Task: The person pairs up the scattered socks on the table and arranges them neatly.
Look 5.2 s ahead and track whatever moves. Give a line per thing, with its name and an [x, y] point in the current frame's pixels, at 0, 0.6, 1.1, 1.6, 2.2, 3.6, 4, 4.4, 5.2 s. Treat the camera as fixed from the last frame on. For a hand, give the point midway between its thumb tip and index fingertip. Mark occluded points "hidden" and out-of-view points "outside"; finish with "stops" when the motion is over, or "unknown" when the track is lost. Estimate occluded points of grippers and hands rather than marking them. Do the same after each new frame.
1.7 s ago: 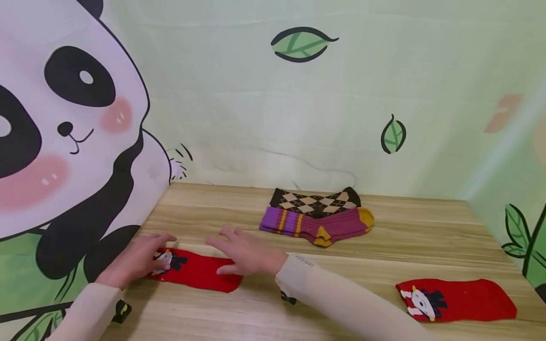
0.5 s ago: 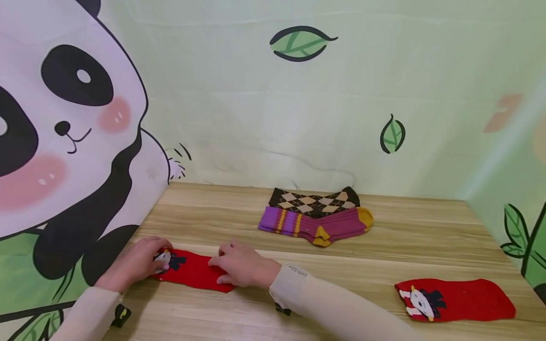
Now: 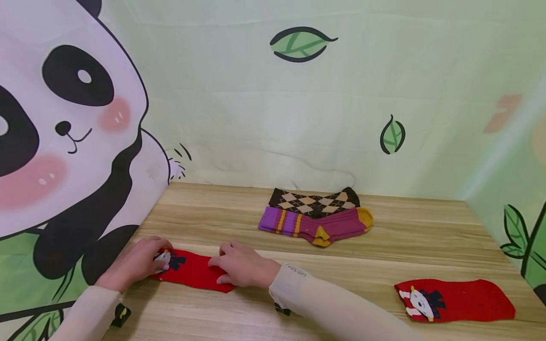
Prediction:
red cartoon sock: [194, 270] [194, 270] [193, 269] [191, 268] [190, 264] [214, 253] [225, 254] [238, 255] [270, 256]
left hand: [177, 252] [175, 251] [171, 255] [165, 249] [164, 246] [183, 239] [191, 240] [200, 241] [228, 242]
right hand: [215, 267] [218, 268] [223, 264] [222, 262] [224, 258] [252, 246] [260, 248] [273, 248] [304, 249]

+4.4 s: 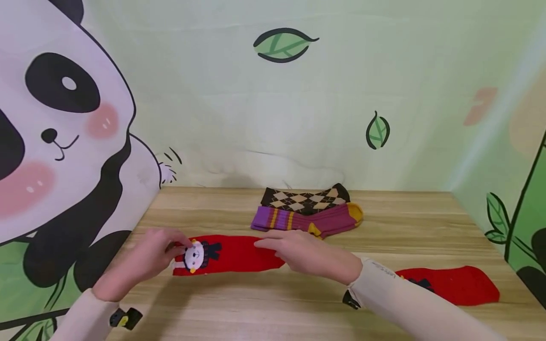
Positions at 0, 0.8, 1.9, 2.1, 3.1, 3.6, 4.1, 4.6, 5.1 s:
red cartoon sock: [230, 254] [262, 253] [300, 262] [303, 264] [316, 274] stops
left hand: [193, 242] [220, 242] [254, 248] [258, 250] [272, 260] [274, 264] stops
right hand: [265, 246] [296, 245] [329, 255] [333, 257] [346, 263] [346, 267] [346, 271] stops

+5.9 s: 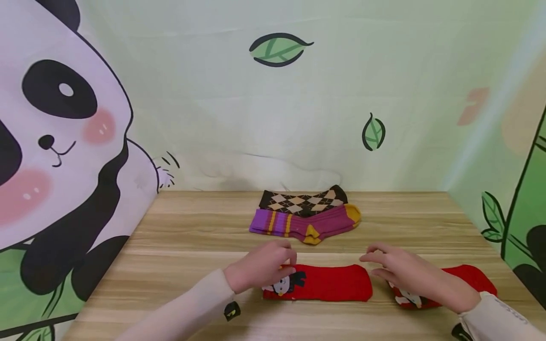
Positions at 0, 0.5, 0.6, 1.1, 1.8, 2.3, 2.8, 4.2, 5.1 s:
red cartoon sock: [462, 276] [462, 276] [462, 276] [462, 276] [462, 276] [462, 276] [462, 276] [462, 276] [446, 293]
left hand: [290, 262] [324, 255] [331, 255] [356, 254] [383, 262] [393, 272] [391, 278] [394, 280] [397, 275]
right hand: [355, 261] [381, 250] [385, 249] [402, 248] [424, 253] [431, 256] [438, 261] [441, 266] [449, 271]

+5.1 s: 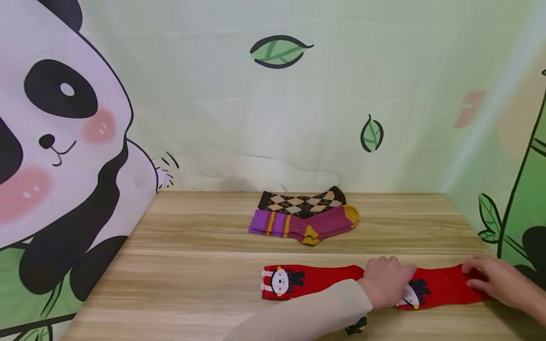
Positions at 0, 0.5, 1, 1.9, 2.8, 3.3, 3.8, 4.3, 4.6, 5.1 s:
red cartoon sock: [444, 287] [445, 284] [442, 280] [422, 261] [394, 255] [372, 256] [349, 258] [331, 262] [323, 265] [318, 269]
left hand: [395, 276] [392, 280] [387, 276] [366, 257] [341, 244] [322, 245] [302, 246] [286, 249] [278, 253] [271, 255]
right hand: [447, 272] [457, 265] [455, 263] [442, 251] [419, 246] [392, 244] [376, 247] [362, 251] [354, 254] [348, 257]

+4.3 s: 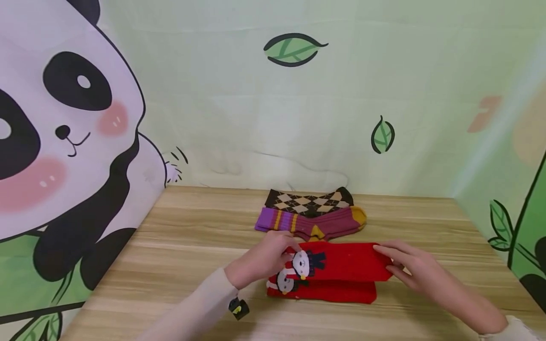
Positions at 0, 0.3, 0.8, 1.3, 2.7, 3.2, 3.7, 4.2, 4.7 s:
red cartoon sock: [338, 262] [330, 266] [325, 269] [325, 272] [323, 278] stops
left hand: [292, 248] [284, 251] [277, 254] [278, 255] [281, 265] [282, 269] [282, 270] [282, 269] [291, 267]
right hand: [369, 254] [361, 256] [355, 259] [354, 261] [348, 267] [348, 269] [349, 272] [349, 271] [339, 270]

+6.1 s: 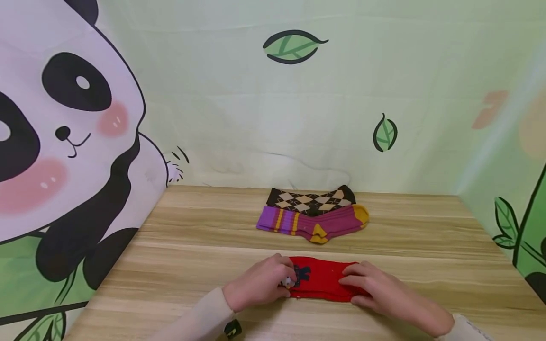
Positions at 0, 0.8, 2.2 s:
red cartoon sock: [322, 296] [321, 281] [321, 270]
red cartoon sock: [322, 277] [321, 264] [320, 254]
left hand: [288, 280] [288, 268] [289, 257]
right hand: [335, 283] [334, 268] unknown

